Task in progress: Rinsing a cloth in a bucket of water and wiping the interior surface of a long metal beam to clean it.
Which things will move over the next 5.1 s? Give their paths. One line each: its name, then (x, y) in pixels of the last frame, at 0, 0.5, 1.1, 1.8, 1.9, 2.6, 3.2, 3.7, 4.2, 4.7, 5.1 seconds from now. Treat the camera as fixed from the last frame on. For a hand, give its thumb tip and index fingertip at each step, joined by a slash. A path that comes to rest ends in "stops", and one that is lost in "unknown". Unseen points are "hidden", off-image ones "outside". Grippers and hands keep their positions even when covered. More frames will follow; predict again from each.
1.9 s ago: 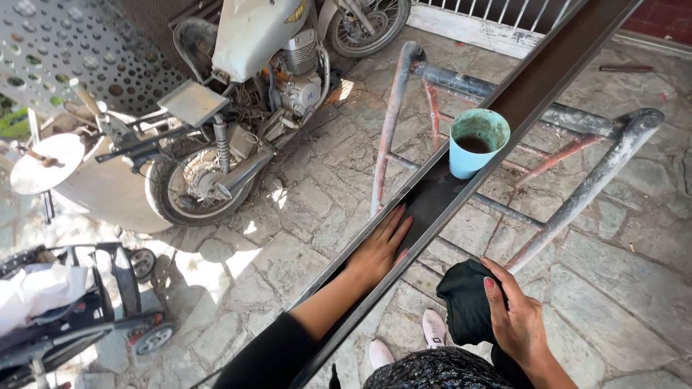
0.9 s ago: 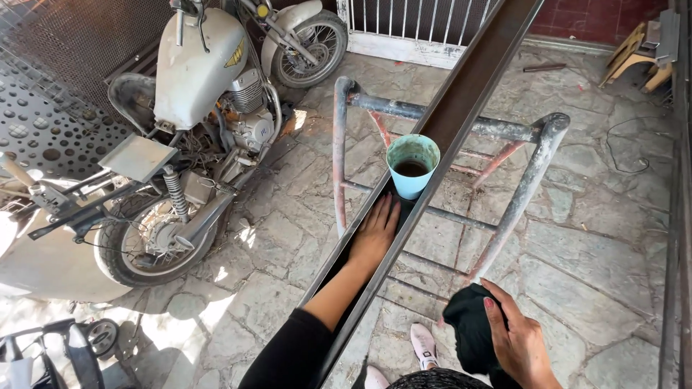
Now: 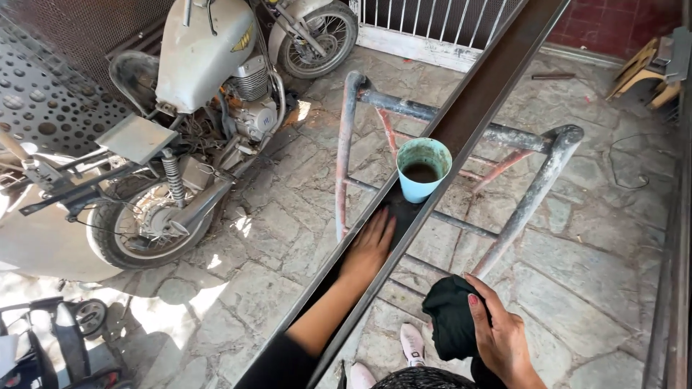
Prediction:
dark green cloth: (451, 317) (463, 320) (477, 335) (478, 330) (480, 333) (471, 330) (455, 341) (463, 354) (446, 324) (472, 332) (477, 329)
small dark wiping cloth: (390, 217) (380, 236) (393, 217) (380, 238) (386, 232) (388, 228) (363, 261) (382, 253) (402, 213) (401, 216) (371, 266)
left hand: (385, 252)/(393, 223) (390, 258)/(383, 229) (395, 245)/(392, 218) (385, 262)/(376, 232) (393, 251)/(382, 223) (395, 253)/(387, 222) (367, 293)/(369, 262) (358, 284)/(388, 256) (384, 250)/(404, 221) (379, 250)/(405, 218) (351, 295)/(375, 257)
right hand: (476, 301)/(472, 278) (489, 306)/(482, 283) (500, 316)/(494, 296) (505, 314)/(497, 293) (506, 316)/(499, 295) (500, 316)/(493, 293) (480, 326)/(475, 302) (490, 334)/(483, 313) (469, 310)/(463, 286) (494, 307)/(486, 289) (501, 307)/(494, 289)

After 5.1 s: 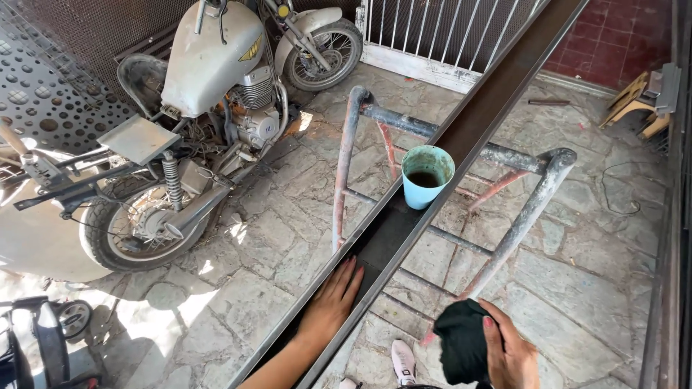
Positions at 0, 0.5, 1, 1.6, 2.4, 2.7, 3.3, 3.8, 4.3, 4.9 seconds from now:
dark green cloth: (462, 340) (450, 328) (417, 355) (400, 386) outside (405, 375) (472, 347) (500, 315) (501, 318) (478, 296)
small dark wiping cloth: (360, 272) (332, 299) (352, 286) (324, 328) outside (325, 332) (412, 221) (311, 341) (399, 218) (349, 282)
left hand: (338, 301)/(364, 264) (330, 340)/(336, 301) (347, 324)/(354, 292) (319, 369)/(325, 334) outside (323, 363)/(327, 325) (404, 244)/(409, 215) (302, 367)/(317, 329) (381, 249)/(402, 220) (340, 315)/(355, 278)
right hand: (486, 318)/(479, 301) (474, 312)/(467, 292) (438, 335)/(433, 312) (423, 365)/(423, 339) (415, 371)/(418, 342) (432, 357)/(434, 332) (504, 334)/(502, 312) (526, 300)/(521, 281) (527, 296)/(519, 280) (500, 280)/(492, 262)

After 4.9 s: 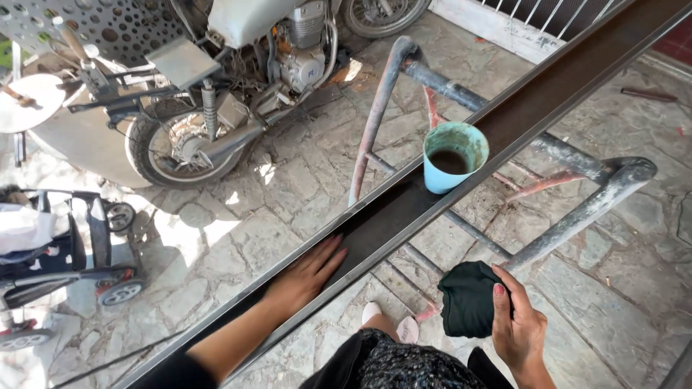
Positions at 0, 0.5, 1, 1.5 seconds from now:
dark green cloth: (468, 299) (452, 287) (424, 269) (447, 313)
small dark wiping cloth: (338, 251) (339, 266) (254, 338) (405, 218)
left hand: (321, 281)/(346, 248) (331, 296)/(341, 260) (241, 365)/(258, 326) (398, 253)/(406, 222)
right hand: (498, 291)/(496, 269) (483, 269)/(482, 252) (455, 249)/(455, 233) (485, 302)/(491, 282)

